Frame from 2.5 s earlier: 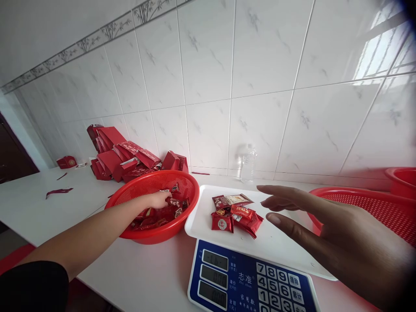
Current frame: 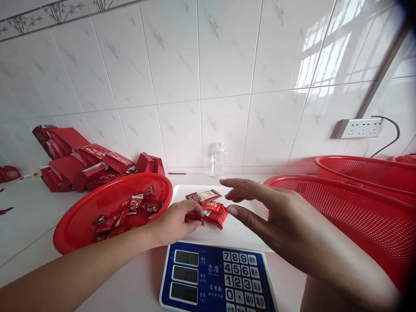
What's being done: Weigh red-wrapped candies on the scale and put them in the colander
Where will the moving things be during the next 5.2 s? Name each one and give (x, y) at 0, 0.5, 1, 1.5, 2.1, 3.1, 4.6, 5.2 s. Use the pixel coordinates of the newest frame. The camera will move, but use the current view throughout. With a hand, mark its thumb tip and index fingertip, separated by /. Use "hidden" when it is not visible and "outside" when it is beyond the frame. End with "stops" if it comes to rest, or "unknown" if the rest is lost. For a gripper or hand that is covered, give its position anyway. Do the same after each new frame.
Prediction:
red candy packet with round white label: hidden hidden hidden hidden (194, 216) (190, 212) (159, 169) (185, 180)
small red candy with gold lettering: (194, 217) (190, 208) (194, 210) (202, 218) (199, 221) stops
left hand: (198, 219)/(201, 217) (190, 213)/(189, 205) (195, 215)/(191, 217) (196, 221)/(199, 214) (201, 214)/(205, 196) (198, 192)/(196, 184) (177, 168)/(177, 164) (202, 188)/(203, 179)
right hand: (230, 201)/(218, 183) (228, 203)/(217, 184) (228, 203)/(218, 184) (229, 203)/(217, 184) (229, 204)/(218, 185) (226, 204)/(217, 185) (218, 178)/(217, 182) (204, 188)/(205, 191)

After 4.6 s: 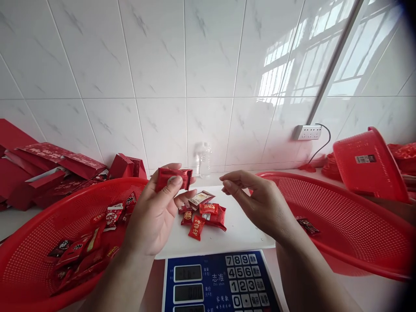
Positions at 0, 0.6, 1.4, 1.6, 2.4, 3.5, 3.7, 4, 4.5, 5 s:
red candy packet with round white label: (174, 179) (202, 190) (216, 200) (215, 201) (223, 198) (219, 196) (218, 197) (218, 197) (219, 207) (219, 213)
left hand: (181, 174)/(179, 168) (213, 196)/(211, 185) (211, 195)/(206, 217) (210, 193)/(199, 220) (204, 196)/(198, 224) (203, 188)/(201, 213) (201, 191)/(194, 216) (202, 190)/(201, 214) (205, 196)/(226, 221) (208, 212)/(237, 231)
right hand: (225, 182)/(221, 186) (214, 196)/(214, 198) (224, 190)/(230, 206) (221, 195)/(228, 210) (221, 199)/(213, 211) (233, 183)/(217, 167) (244, 177)/(220, 192) (222, 188)/(229, 204) (226, 198)/(227, 211) (228, 197)/(230, 215)

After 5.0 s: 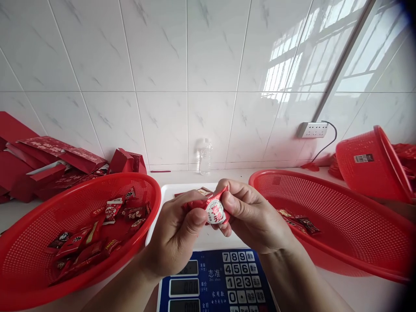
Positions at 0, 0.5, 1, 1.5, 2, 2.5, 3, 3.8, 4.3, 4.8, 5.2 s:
red candy packet with round white label: (214, 210) (213, 204) (212, 202) (142, 156) (106, 150) (72, 151) (69, 151) (94, 158) (96, 159) (93, 164) (88, 165)
small red candy with gold lettering: (190, 235) (190, 235) (190, 235) (190, 235) (190, 235) (190, 235) (190, 235) (190, 235) (190, 235) (200, 229) (204, 221)
plump red candy packet: (213, 216) (213, 216) (213, 216) (213, 216) (207, 217) (202, 218) (198, 218) (201, 217) (197, 218) stops
left hand: (202, 209)/(232, 229) (197, 196)/(211, 227) (197, 192)/(210, 222) (126, 153)/(147, 174) (84, 149)/(106, 176) (52, 145)/(66, 184) (46, 147)/(55, 191) (68, 151)/(77, 197) (73, 149)/(84, 197) (66, 146)/(91, 198) (59, 143)/(91, 201)
right hand: (224, 194)/(226, 212) (206, 209)/(213, 233) (202, 208)/(209, 227) (206, 193)/(205, 192) (201, 215)/(192, 211) (173, 230)/(170, 206) (206, 215)/(197, 205) (208, 207)/(199, 204) (205, 219)/(203, 218) (207, 225)/(209, 224) (218, 218)/(211, 217)

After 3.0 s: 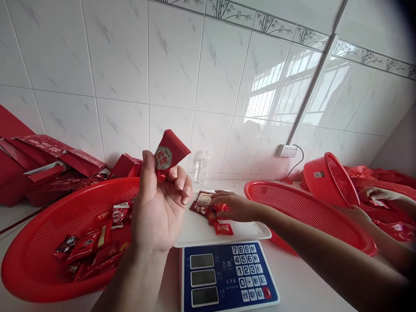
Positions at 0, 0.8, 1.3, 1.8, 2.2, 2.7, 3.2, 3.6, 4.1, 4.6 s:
red candy packet with round white label: (168, 153) (181, 159) (184, 160) (188, 163) (190, 163) (195, 165) (201, 166) (204, 167) (206, 168) (208, 169)
small red candy with gold lettering: (224, 229) (224, 229) (224, 229) (225, 220) (228, 214) (229, 219) (229, 217) (227, 216) (228, 220) hidden
dark maroon wrapped candy: (199, 209) (199, 209) (199, 209) (199, 209) (199, 209) (199, 209) (199, 209) (199, 209) (199, 209) (212, 206)
left hand: (141, 149)/(171, 177) (155, 153)/(183, 183) (160, 152)/(187, 183) (167, 150)/(190, 184) (171, 148)/(192, 185) (179, 150)/(198, 186) (187, 151)/(204, 187) (190, 150)/(205, 188) (194, 152)/(207, 188) (202, 155)/(209, 188)
right hand: (218, 215)/(208, 207) (218, 209)/(208, 207) (219, 218)/(215, 218) (221, 223)/(221, 223) (229, 217)/(222, 216) (230, 223)/(226, 225) (224, 217)/(223, 218) (225, 215)/(225, 216) (221, 225)/(215, 211) (206, 216)/(200, 196)

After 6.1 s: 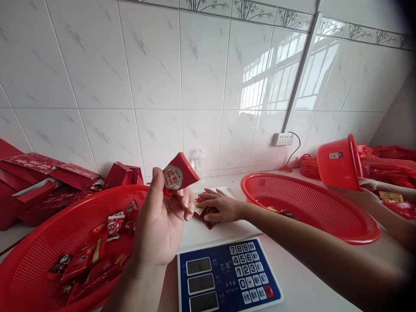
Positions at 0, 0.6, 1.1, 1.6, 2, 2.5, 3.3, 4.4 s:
bright red candy with gold lettering: hidden hidden hidden hidden (217, 200) (206, 218) (206, 221) (251, 174)
plump red candy packet: (207, 217) (207, 217) (207, 217) (207, 217) (207, 217) (229, 215) hidden (259, 190)
right hand: (203, 220)/(195, 207) (220, 224)/(197, 222) (200, 214)/(199, 198) (202, 204)/(202, 206) (218, 193)/(215, 199) (231, 206)/(223, 199) (207, 209)/(206, 197) (243, 174)/(251, 184)

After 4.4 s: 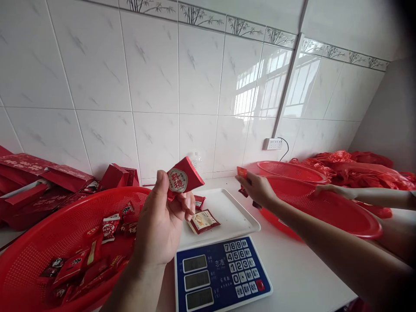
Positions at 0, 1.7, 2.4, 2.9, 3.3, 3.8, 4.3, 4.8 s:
red candy packet with round white label: (182, 178) (191, 181) (200, 183) (210, 189) (209, 197) (204, 212) (206, 210) (207, 207)
left hand: (167, 164)/(182, 198) (177, 168)/(188, 201) (191, 173)/(197, 200) (203, 181)/(208, 199) (206, 186)/(200, 183) (207, 187)/(195, 175) (226, 201)/(222, 191) (112, 252)/(103, 240)

